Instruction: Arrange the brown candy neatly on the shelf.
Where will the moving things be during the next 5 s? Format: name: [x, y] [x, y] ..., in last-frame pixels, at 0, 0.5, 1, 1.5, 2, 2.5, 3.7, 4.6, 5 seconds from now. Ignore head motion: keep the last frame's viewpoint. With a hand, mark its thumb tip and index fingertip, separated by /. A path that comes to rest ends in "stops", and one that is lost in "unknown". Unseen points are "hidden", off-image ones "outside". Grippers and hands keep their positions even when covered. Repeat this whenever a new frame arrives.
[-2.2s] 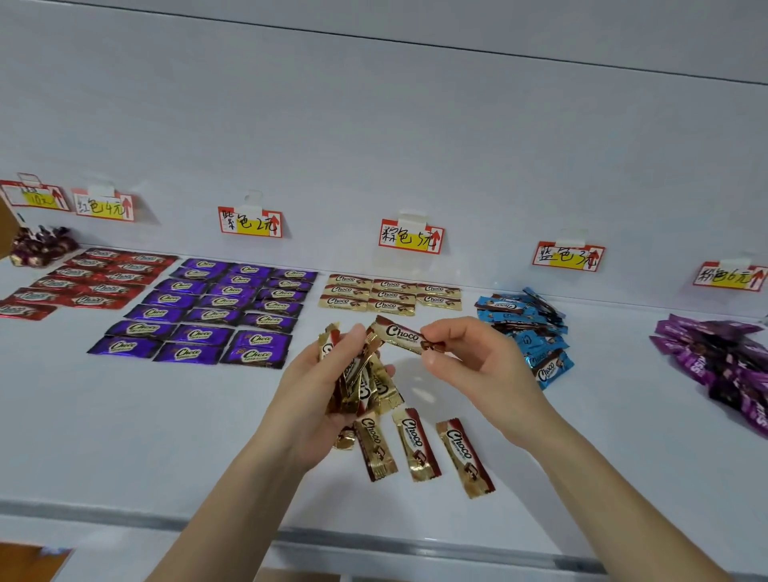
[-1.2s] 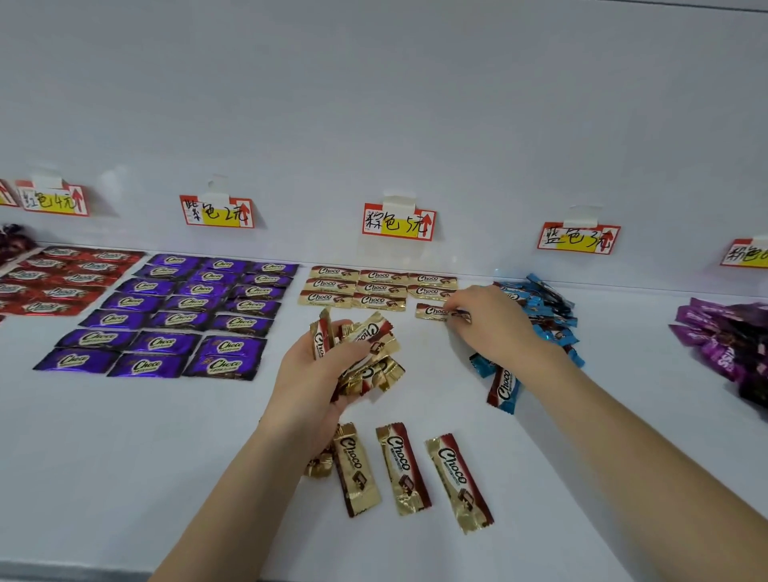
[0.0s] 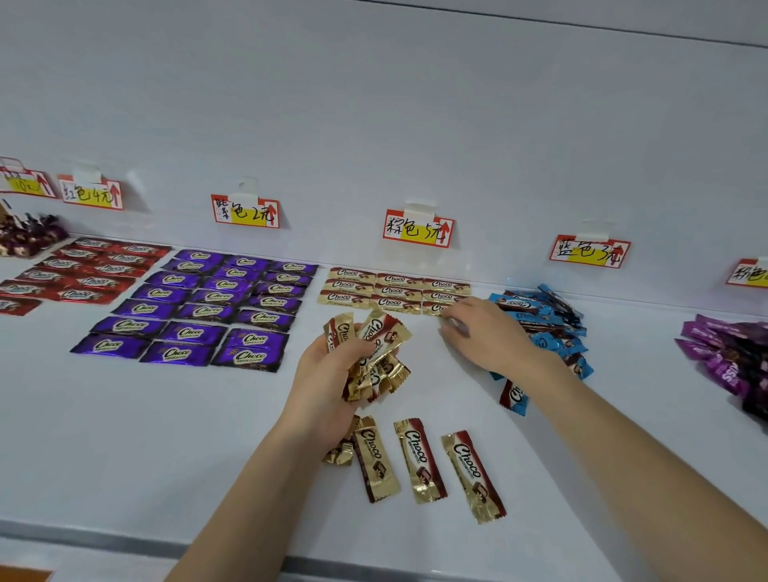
bunch of gold-brown Choco candies: [370, 356] [367, 369] [320, 385] [259, 375] [256, 371] [257, 370] [319, 359] [316, 364] [313, 356]
gold-brown Choco candy: hidden [392, 337] [362, 348] [344, 323] [329, 314] [327, 312] [337, 313] stops
gold-brown Choco candy: hidden hidden hidden hidden hidden hidden [402, 324] [385, 318] [384, 318]
left hand: [376, 344]/[375, 331] [393, 347]/[383, 317] [336, 356]/[328, 340] [266, 344]/[267, 333] [265, 342]/[264, 332] [268, 341]/[266, 333] [330, 330]/[326, 319] [324, 336]/[322, 324] [318, 334]/[310, 310]
right hand: [441, 320]/[439, 311] [399, 325]/[400, 319] [359, 354]/[365, 336] [348, 318]/[351, 311] [335, 321]/[333, 308] [331, 320]/[330, 310] [399, 318]/[391, 308] [389, 325]/[386, 313] [395, 318]/[391, 304]

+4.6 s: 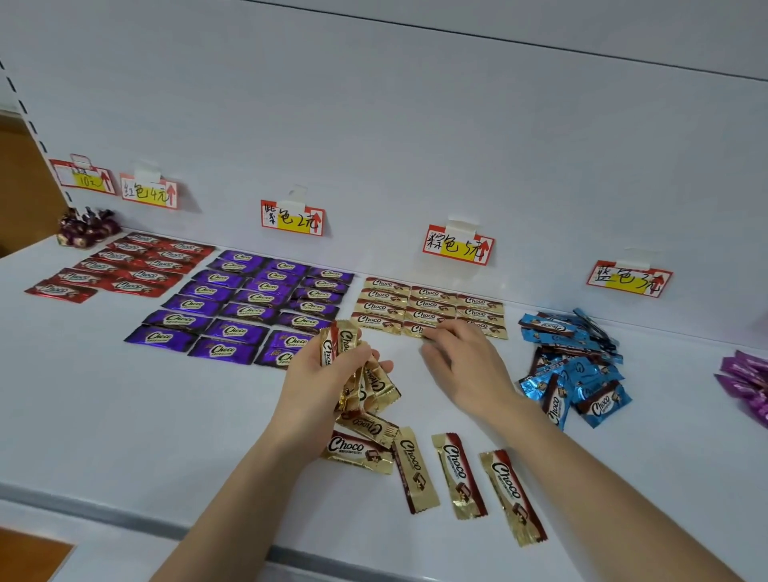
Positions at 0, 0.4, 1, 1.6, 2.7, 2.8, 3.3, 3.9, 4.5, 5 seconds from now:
bunch of gold-brown Choco candies: [359, 371] [357, 363] [377, 369] [409, 393] [394, 376] [394, 378] [391, 376] [396, 370] [314, 397] [294, 404]
gold-brown Choco candy: hidden hidden [423, 349] [471, 352] [479, 345] [479, 346] [475, 341] [480, 342] stops
gold-brown Choco candy: hidden hidden hidden hidden hidden hidden hidden [405, 344] [380, 351] [366, 344]
left hand: [368, 343]/[367, 332] [364, 341]/[357, 317] [393, 340]/[391, 320] [445, 370]/[435, 349] [391, 341]/[403, 338] [391, 339]/[403, 337] [393, 336]/[403, 335] [406, 342]/[412, 327] [315, 365]/[323, 352] [292, 365]/[296, 353]
right hand: [426, 338]/[421, 325] [433, 332]/[428, 317] [441, 361]/[431, 357] [462, 368]/[460, 365] [480, 350]/[476, 345] [478, 353]/[473, 346] [476, 350]/[473, 343] [426, 357]/[426, 354] [388, 346]/[380, 339] [372, 356]/[372, 352]

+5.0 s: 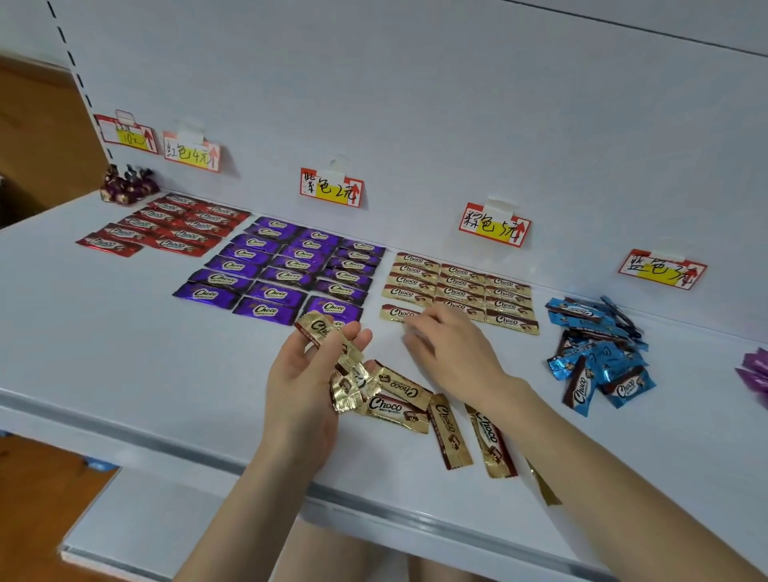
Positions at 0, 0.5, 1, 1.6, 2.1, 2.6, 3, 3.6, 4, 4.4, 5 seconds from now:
bunch of gold-brown Choco candies: [340, 364] [337, 365] [350, 370] [414, 389] [407, 363] [408, 355] [402, 361] [387, 355] [382, 358] [381, 357] [429, 399]
gold-brown Choco candy: [326, 332] [324, 334] [341, 339] [452, 333] [440, 355] [444, 341] [451, 349] [456, 334] [450, 322] stops
gold-brown Choco candy: hidden hidden hidden hidden hidden hidden hidden [384, 343] [379, 341] [377, 339] [446, 339]
left hand: [339, 327]/[343, 317] [334, 330]/[341, 320] [349, 344]/[356, 323] [433, 348]/[436, 342] [430, 322]/[435, 312] [432, 313]/[435, 316] [429, 329]/[430, 317] [386, 330]/[393, 318] [380, 326]/[385, 318] [378, 321]/[386, 318] [444, 352]/[447, 333]
right hand: [408, 326]/[405, 323] [405, 320]/[401, 316] [416, 304]/[406, 287] [454, 317]/[458, 304] [432, 375]/[426, 344] [453, 348]/[432, 338] [444, 368]/[438, 333] [460, 341]/[454, 326] [456, 335]/[451, 325] [457, 334]/[452, 318] [472, 321]/[471, 313]

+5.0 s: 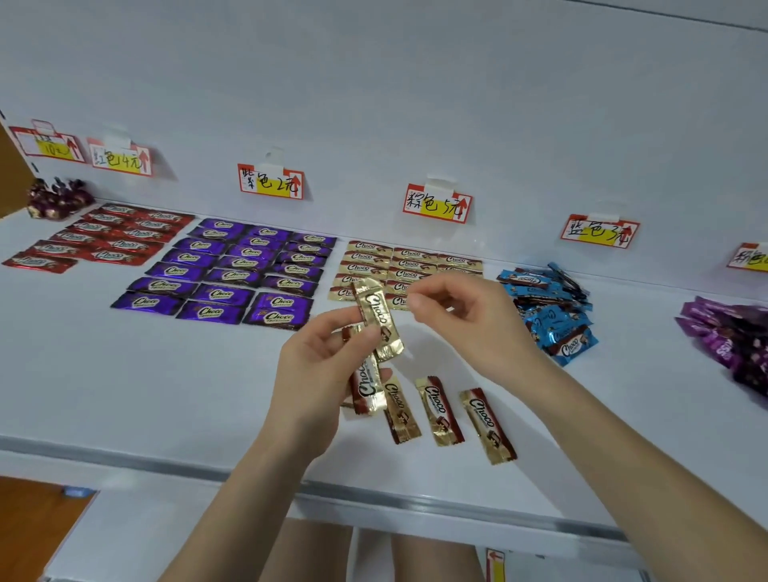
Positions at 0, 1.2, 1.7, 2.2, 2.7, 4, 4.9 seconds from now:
bunch of gold-brown Choco candies: [366, 378] [406, 386] [423, 384] [405, 369] [369, 355] hidden [339, 385]
gold-brown Choco candy: [378, 318] [448, 353] [457, 331] [457, 336] [462, 315] stops
gold-brown Choco candy: [439, 410] [439, 410] [439, 410] [439, 410] [439, 410] [439, 410] [461, 395]
gold-brown Choco candy: [349, 396] [349, 396] [349, 396] [349, 396] [349, 396] [372, 409] hidden
left hand: [377, 331]/[380, 312] [420, 346]/[422, 322] [432, 343]/[437, 326] [424, 332]/[429, 319] [363, 310]/[372, 301] [385, 360]/[326, 360] [366, 417]/[359, 376]
right hand: [404, 297]/[400, 290] [444, 337]/[446, 317] [461, 319]/[477, 309] [471, 342]/[466, 329] [467, 315]/[462, 309] [437, 402]/[493, 409] [444, 409]/[461, 398]

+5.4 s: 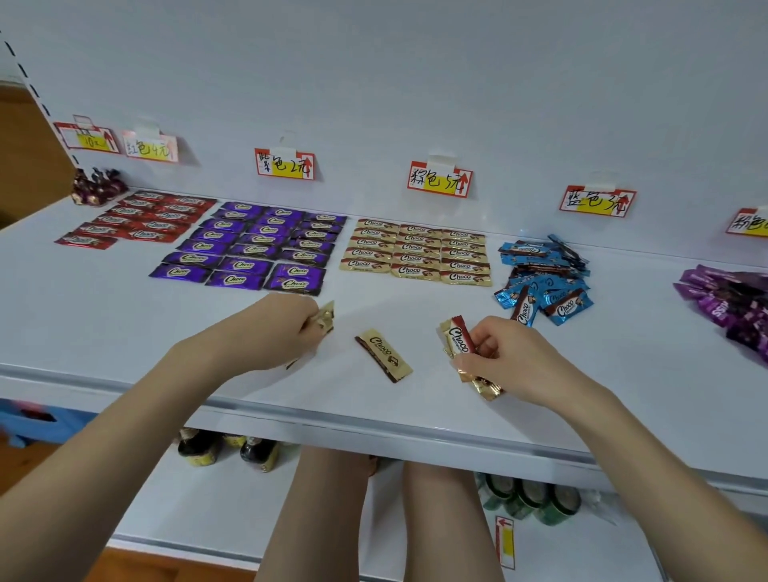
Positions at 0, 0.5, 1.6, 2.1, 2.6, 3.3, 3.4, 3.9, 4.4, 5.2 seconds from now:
bunch of gold-brown Choco candies: [320, 320] hidden [354, 343] [290, 319] [283, 320] [284, 319] [285, 321] [315, 329] [338, 328] [334, 324]
gold-brown Choco candy: [460, 344] [482, 328] [383, 293] [366, 288] [353, 282] [352, 277] [353, 278] [360, 278] stops
gold-brown Choco candy: [480, 379] [488, 364] [385, 324] [306, 300] [298, 298] [299, 300] [300, 301] [341, 303] [392, 303] [407, 287]
gold-brown Choco candy: [383, 355] [399, 359] hidden hidden hidden hidden hidden hidden hidden hidden
left hand: [326, 322]/[307, 336] [407, 334]/[375, 327] [366, 298]/[388, 308] [296, 279]/[298, 287] [288, 283]/[293, 289] [289, 283]/[292, 288] [289, 283]/[292, 287] [323, 281]/[331, 287] [345, 285]/[353, 295] [336, 297]/[342, 287]
right hand: [448, 355]/[461, 347] [472, 334]/[475, 336] [384, 299]/[375, 293] [368, 282]/[369, 276] [358, 290]/[361, 285] [359, 288]/[360, 285] [361, 288]/[361, 279] [351, 310]/[344, 298] [400, 317]/[392, 304] [410, 293]/[407, 284]

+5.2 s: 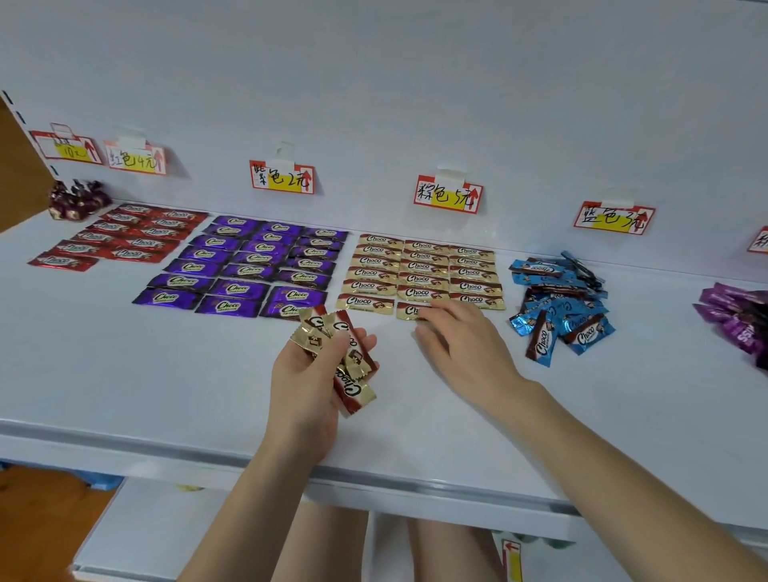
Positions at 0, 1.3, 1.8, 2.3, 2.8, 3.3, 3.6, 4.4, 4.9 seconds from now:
bunch of gold-brown Choco candies: [338, 360] [399, 386] [408, 381] [396, 372] [394, 370] [394, 369] [390, 370] [339, 373] [306, 365]
gold-brown Choco candy: hidden [437, 350] [459, 354] [496, 312] [471, 319] [469, 315] [470, 315] [477, 320] [477, 320]
gold-brown Choco candy: hidden hidden hidden hidden hidden hidden hidden [374, 334] [347, 325]
left hand: [341, 329]/[347, 318] [421, 337]/[430, 330] [428, 340]/[432, 346] [407, 328]/[412, 329] [407, 327]/[411, 329] [384, 336]/[404, 326] [385, 335]/[401, 327] [343, 321]/[363, 319] [314, 325]/[326, 317]
right hand: [421, 321]/[416, 309] [431, 323]/[428, 310] [457, 365]/[450, 355] [493, 314]/[486, 298] [480, 325]/[473, 315] [479, 322]/[471, 310] [484, 314]/[472, 301] [382, 354]/[374, 342] [360, 333]/[369, 319]

